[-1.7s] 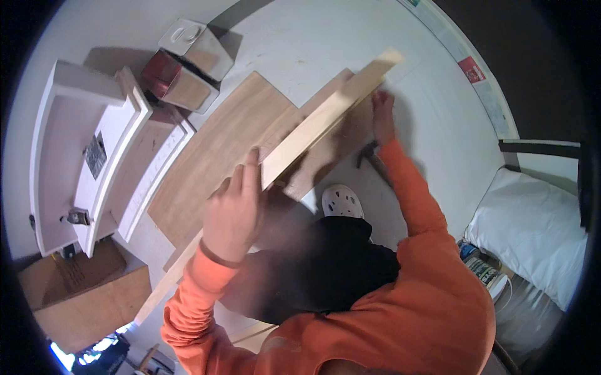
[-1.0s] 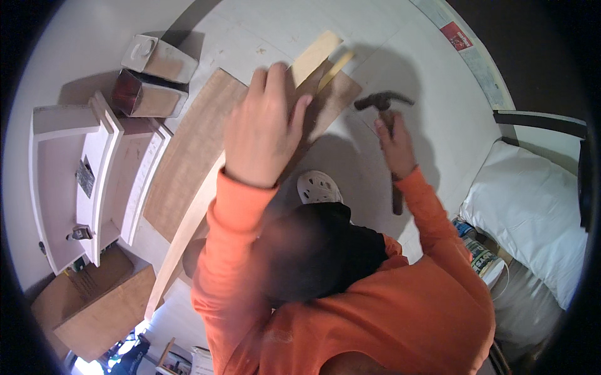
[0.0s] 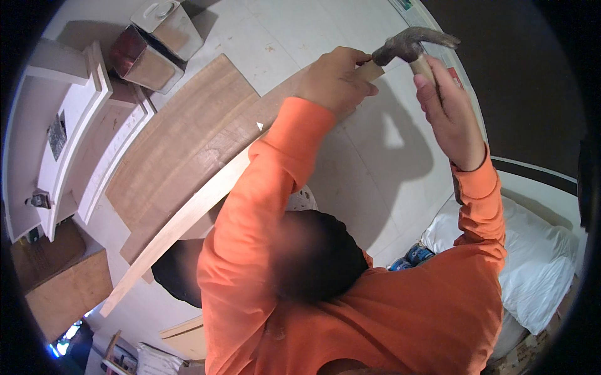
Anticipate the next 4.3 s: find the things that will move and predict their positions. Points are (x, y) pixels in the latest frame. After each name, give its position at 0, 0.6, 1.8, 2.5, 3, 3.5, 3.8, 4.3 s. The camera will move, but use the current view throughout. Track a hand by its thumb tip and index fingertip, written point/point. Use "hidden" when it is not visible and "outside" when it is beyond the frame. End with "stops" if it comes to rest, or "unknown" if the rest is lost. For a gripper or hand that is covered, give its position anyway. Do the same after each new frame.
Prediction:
claw hammer with wooden handle: (424, 73) (374, 78) (375, 157) (289, 147) (226, 201) (202, 217) (195, 239) (181, 253)
plywood panel with pale edging strip: (239, 159) (238, 162) (228, 158) (218, 187) (197, 205) (194, 208) (190, 212) (186, 217)
left hand: (375, 91)/(362, 62) (371, 93)/(358, 57) (200, 181)/(198, 158) (171, 240)/(156, 226) (154, 258)/(140, 246) (153, 255)/(140, 243) (152, 254)/(141, 244) (143, 269)/(123, 251)
right hand: (415, 80)/(411, 65) (413, 85)/(411, 66) (375, 93)/(374, 66) (401, 83)/(401, 72) (388, 106)/(386, 89) (366, 109)/(366, 95) (366, 126)/(368, 106) (347, 133)/(352, 112)

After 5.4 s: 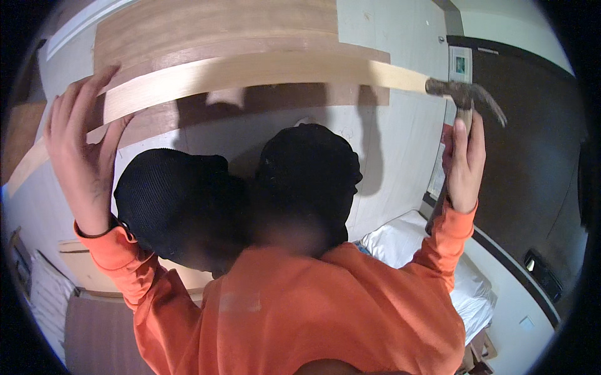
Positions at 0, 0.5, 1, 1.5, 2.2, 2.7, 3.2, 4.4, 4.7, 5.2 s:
claw hammer with wooden handle: (462, 124) (465, 112) (451, 107) (449, 124) (422, 92) (420, 96) (391, 102) (354, 85) (331, 74) (314, 70)
plywood panel with pale edging strip: (239, 73) (220, 76) (205, 85) (180, 89) (166, 95) (151, 105) (137, 120) (119, 135) (100, 159) (93, 160)
left hand: (122, 108)/(113, 71) (126, 102)/(115, 68) (126, 102)/(114, 69) (130, 100)/(118, 61) (131, 101)/(119, 59) (126, 102)/(115, 61) (134, 100)/(122, 63) (126, 111)/(99, 90) (104, 120)/(83, 115) (92, 125)/(59, 122)
right hand: (460, 117)/(455, 107) (457, 106)/(450, 97) (446, 107)/(442, 94) (442, 113)/(442, 89) (409, 94)/(414, 62) (399, 96)/(403, 62) (372, 106)/(380, 63) (330, 90)/(336, 45) (307, 92)/(318, 49) (280, 79)/(294, 36)

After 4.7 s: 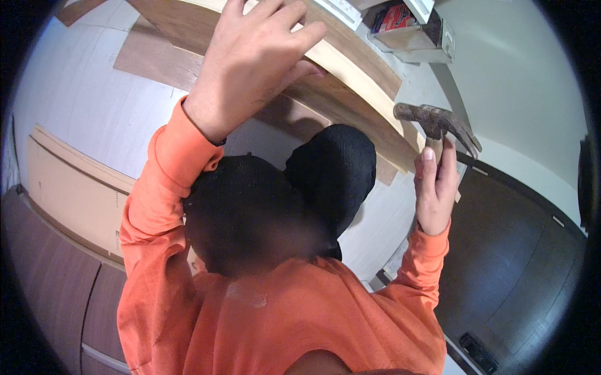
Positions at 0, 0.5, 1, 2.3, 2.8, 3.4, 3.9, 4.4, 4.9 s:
claw hammer with wooden handle: (433, 151) (436, 147) (426, 131) (402, 113) (399, 93) (400, 77) (373, 48) (340, 18) outside
plywood panel with pale edging strip: (317, 84) (300, 75) (296, 72) (223, 46) (267, 48) (267, 46) (262, 49) (261, 51) (256, 45)
left hand: (304, 58)/(306, 36) (272, 44)/(264, 6) (280, 49)/(270, 5) unknown
right hand: (423, 153)/(428, 135) (425, 142)/(429, 124) (423, 131)/(428, 114) (391, 111)/(398, 95) (390, 88)/(389, 86) (378, 66)/(379, 63) (351, 43)/(358, 45) (324, 10)/(331, 21) outside/(316, 6)

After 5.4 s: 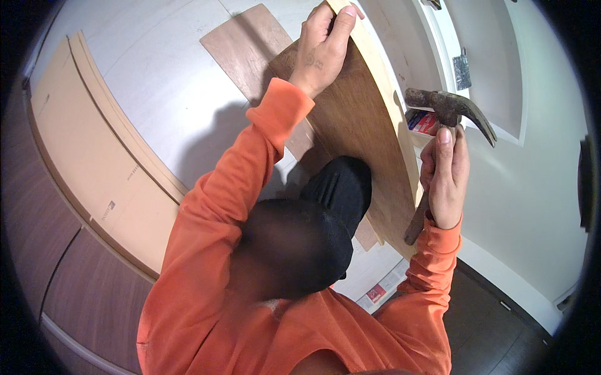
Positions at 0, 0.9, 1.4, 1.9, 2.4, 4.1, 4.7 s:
claw hammer with wooden handle: (445, 136) (432, 97) (409, 74) (406, 34) outside (460, 127) (545, 101)
plywood panel with pale edging strip: (368, 131) (367, 131) (368, 135) (370, 128) (367, 127) (371, 142) (374, 119)
left hand: (347, 10)/(357, 18) (352, 11)/(354, 24) (342, 5)/(341, 34) (335, 5)/(342, 35) (319, 16)/(348, 36) (352, 28)/(352, 27) (346, 13)/(338, 19)
right hand: (443, 128)/(428, 130) (433, 97)/(421, 103) (411, 86)/(412, 79) (412, 60)/(410, 53) (420, 33)/(410, 36) (432, 120)/(427, 118) (531, 88)/(536, 85)

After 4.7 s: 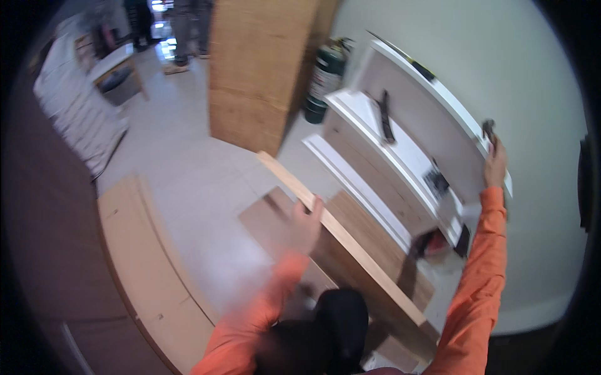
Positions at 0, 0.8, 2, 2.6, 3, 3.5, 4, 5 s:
plywood panel with pale edging strip: (359, 262) (355, 265) (360, 281) (341, 226) (318, 210) (327, 209) (349, 241) (357, 269)
left hand: (318, 195)/(317, 199) (319, 197)/(316, 194) (340, 216)/(330, 195) unknown
right hand: (490, 143)/(493, 133) (469, 145)/(472, 133) (408, 315)/(417, 305) (389, 300)/(404, 277) (380, 294)/(395, 267) (381, 297)/(399, 267) (392, 294)/(416, 264) (386, 289)/(391, 257)

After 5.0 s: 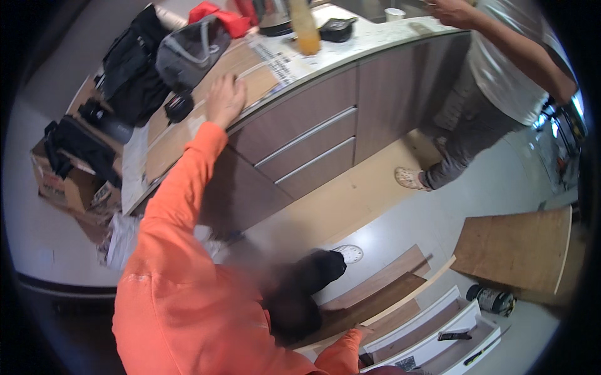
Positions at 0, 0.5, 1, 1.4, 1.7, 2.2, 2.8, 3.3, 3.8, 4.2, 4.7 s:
plywood panel with pale edging strip: (364, 312) (343, 309) (337, 300) (342, 300) (346, 302) (347, 307) (344, 307) (348, 297) stops
left hand: (241, 80)/(234, 78) (215, 70)/(209, 67) (221, 67)/(212, 58) (218, 69)/(211, 62) (220, 75)/(214, 73) (278, 120)/(276, 114) unknown
right hand: (358, 323)/(374, 328) (345, 319)/(361, 327) (336, 317)/(356, 325) (339, 314)/(360, 325) (337, 314)/(363, 329) (302, 336)/(314, 344) (271, 344)/(278, 348) (272, 340)/(277, 345) (333, 356)/(333, 356) (392, 369)/outside (398, 372)/outside

